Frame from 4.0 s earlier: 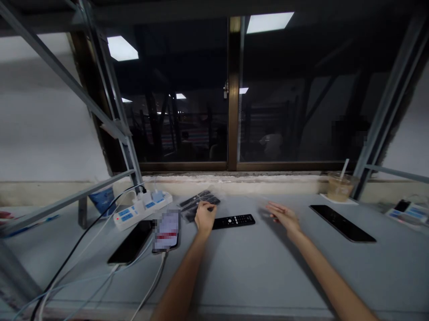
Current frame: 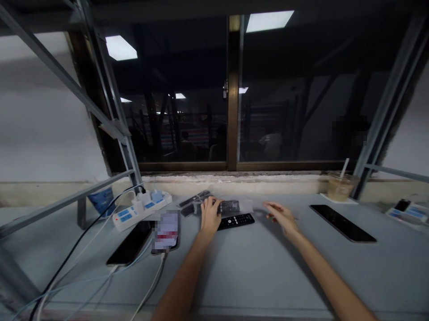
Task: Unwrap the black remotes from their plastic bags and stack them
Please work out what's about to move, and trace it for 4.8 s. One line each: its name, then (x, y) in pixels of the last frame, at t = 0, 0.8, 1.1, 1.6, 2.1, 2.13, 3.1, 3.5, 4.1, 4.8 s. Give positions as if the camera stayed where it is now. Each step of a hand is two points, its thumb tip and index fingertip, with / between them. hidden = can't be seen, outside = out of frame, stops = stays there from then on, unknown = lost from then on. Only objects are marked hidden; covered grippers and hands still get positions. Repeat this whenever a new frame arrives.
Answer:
black remote control: (220, 208) (227, 210) (228, 212) (232, 210) (235, 212) (236, 212) (250, 203) (271, 211) (243, 228) (235, 239)
clear plastic bag: (225, 207) (232, 210) (233, 212) (236, 210) (238, 212) (238, 212) (239, 204) (227, 198) (234, 201) (235, 216)
left hand: (215, 214)/(223, 202) (222, 215)/(232, 203) (224, 216)/(234, 204) (226, 216)/(237, 202) (230, 217)/(240, 204) (230, 217)/(240, 204) (221, 209)/(229, 200) (212, 202)/(216, 196) (217, 209)/(221, 200) (240, 225)/(234, 213)
right hand: (264, 205)/(263, 205) (256, 214)/(255, 214) (254, 218)/(250, 217) (255, 212)/(251, 209) (256, 209)/(252, 209) (256, 209)/(252, 209) (274, 198)/(270, 201) (290, 199)/(287, 204) (257, 208)/(254, 211) (252, 225)/(255, 232)

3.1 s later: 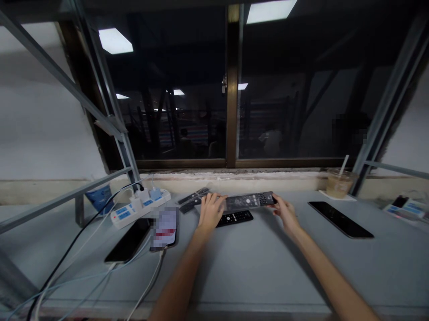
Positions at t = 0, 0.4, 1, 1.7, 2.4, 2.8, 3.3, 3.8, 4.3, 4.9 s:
black remote control: (249, 201) (269, 208) (241, 225) (234, 236) (234, 236) (234, 236) (234, 236) (235, 229) (232, 227) (230, 228)
clear plastic bag: (238, 202) (226, 196) (232, 199) (234, 213) (245, 209) (251, 200) (271, 199) (268, 200) (264, 201) (266, 194)
left hand: (219, 206)/(227, 198) (211, 199)/(214, 193) (215, 206)/(220, 198) (238, 222)/(233, 210) (244, 216)/(241, 212) (237, 212)/(231, 200) (245, 247)/(243, 214) (247, 238)/(249, 218) (241, 238)/(246, 214) (224, 207)/(224, 200)
right hand: (272, 195)/(269, 198) (288, 196)/(285, 201) (256, 205)/(253, 208) (250, 222)/(253, 228) (256, 204)/(254, 201) (273, 196)/(272, 194) (286, 197)/(294, 195) (286, 202)/(287, 196) (273, 209)/(270, 205) (283, 207)/(272, 198)

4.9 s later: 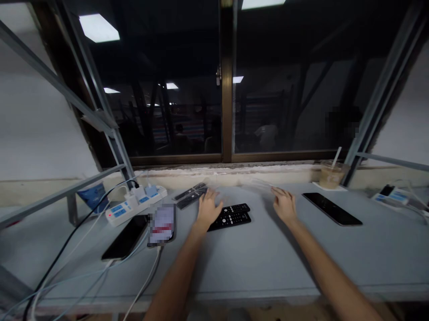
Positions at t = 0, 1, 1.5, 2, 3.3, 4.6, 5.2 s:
black remote control: (191, 198) (191, 197) (192, 197) (192, 197) (218, 200) (223, 202) (213, 200)
clear plastic bag: (192, 197) (194, 195) (194, 195) (195, 195) (224, 198) (227, 202) (218, 200)
left hand: (220, 201)/(220, 194) (203, 200)/(201, 194) (197, 204)/(196, 196) (193, 207)/(194, 199) (210, 209)/(215, 199) (222, 210)/(228, 199) (231, 210)/(234, 198)
right hand: (278, 199)/(268, 191) (271, 202)/(266, 195) (265, 201)/(260, 193) (265, 203)/(258, 194) (254, 196)/(253, 198) (251, 200)/(251, 207) (253, 197)/(251, 201)

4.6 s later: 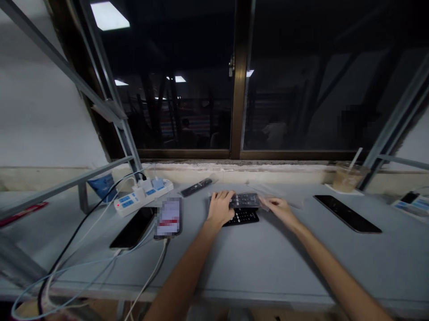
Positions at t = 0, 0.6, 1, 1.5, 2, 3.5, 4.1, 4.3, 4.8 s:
black remote control: (236, 201) (241, 202) (240, 201) (238, 201) (241, 200) (244, 221) (241, 233) (237, 232) (237, 231)
clear plastic bag: (241, 201) (248, 202) (248, 202) (246, 202) (247, 201) (227, 182) (230, 184) (232, 185) (255, 195)
left hand: (228, 207)/(236, 196) (238, 208)/(241, 195) (248, 208)/(241, 194) (248, 208)/(241, 195) (248, 208)/(242, 192) (218, 185)/(215, 186) (219, 186)/(217, 188) (222, 187)/(219, 188) (248, 204)/(245, 196)
right hand: (260, 199)/(260, 206) (262, 196)/(259, 200) (261, 199)/(260, 199) (262, 195)/(258, 199) (261, 197)/(260, 197) (261, 198)/(256, 202) (261, 238)/(252, 223) (258, 242)/(252, 226) (263, 193)/(259, 190)

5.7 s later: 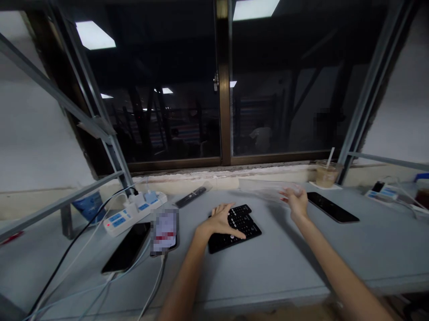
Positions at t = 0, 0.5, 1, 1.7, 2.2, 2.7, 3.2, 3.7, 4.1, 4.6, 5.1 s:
black remote control: (235, 211) (235, 211) (235, 211) (235, 211) (235, 211) (235, 211) (229, 207) stops
black remote control: (235, 221) (235, 221) (235, 221) (235, 221) (235, 221) (235, 221) (229, 215) stops
black remote control: (235, 237) (235, 237) (235, 237) (235, 237) (235, 237) (237, 236) (232, 223) stops
clear plastic bag: (268, 190) (260, 193) (260, 193) (260, 193) (260, 193) (260, 193) (259, 195) (261, 195) (257, 195) stops
left hand: (244, 239)/(237, 204) (178, 227)/(168, 216) (104, 263)/(110, 245) (131, 264)/(126, 249) (131, 255)/(118, 240) (259, 269)/(244, 217) (247, 235)/(238, 205) (247, 225)/(234, 206) (220, 204)/(213, 194) (193, 207)/(190, 201) (197, 210)/(193, 201)
right hand: (284, 188)/(292, 184) (277, 193)/(292, 181) (275, 193)/(282, 182) (272, 194)/(276, 184) (271, 194)/(274, 184) (266, 200)/(264, 197) (269, 206)/(269, 197) (279, 201)/(275, 193) (276, 201)/(276, 194) (274, 201)/(271, 195) (269, 198)/(265, 195)

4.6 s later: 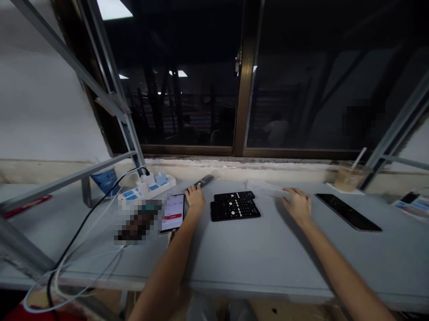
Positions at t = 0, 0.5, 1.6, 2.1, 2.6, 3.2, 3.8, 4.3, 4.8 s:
black remote control: (200, 185) (203, 189) (234, 195) (240, 193) (244, 196) (245, 194) (243, 197) (276, 190) (286, 199)
clear plastic bag: (203, 182) (205, 187) (238, 194) (245, 192) (249, 197) (248, 194) (244, 197) (239, 191) (238, 179)
left hand: (201, 193)/(198, 186) (204, 197)/(201, 187) (226, 201)/(233, 187) (226, 201)/(234, 189) (227, 203)/(235, 191) (227, 200)/(232, 191) (232, 203)/(229, 195) (224, 191)/(217, 189) (223, 188)/(225, 180)
right hand: (285, 197)/(282, 191) (280, 194)/(276, 190) (270, 193)/(267, 188) (275, 190)/(269, 191) (269, 196)/(264, 199) (268, 193)/(261, 195) (264, 198)/(262, 198) (296, 185)/(292, 187) (303, 186)/(300, 185)

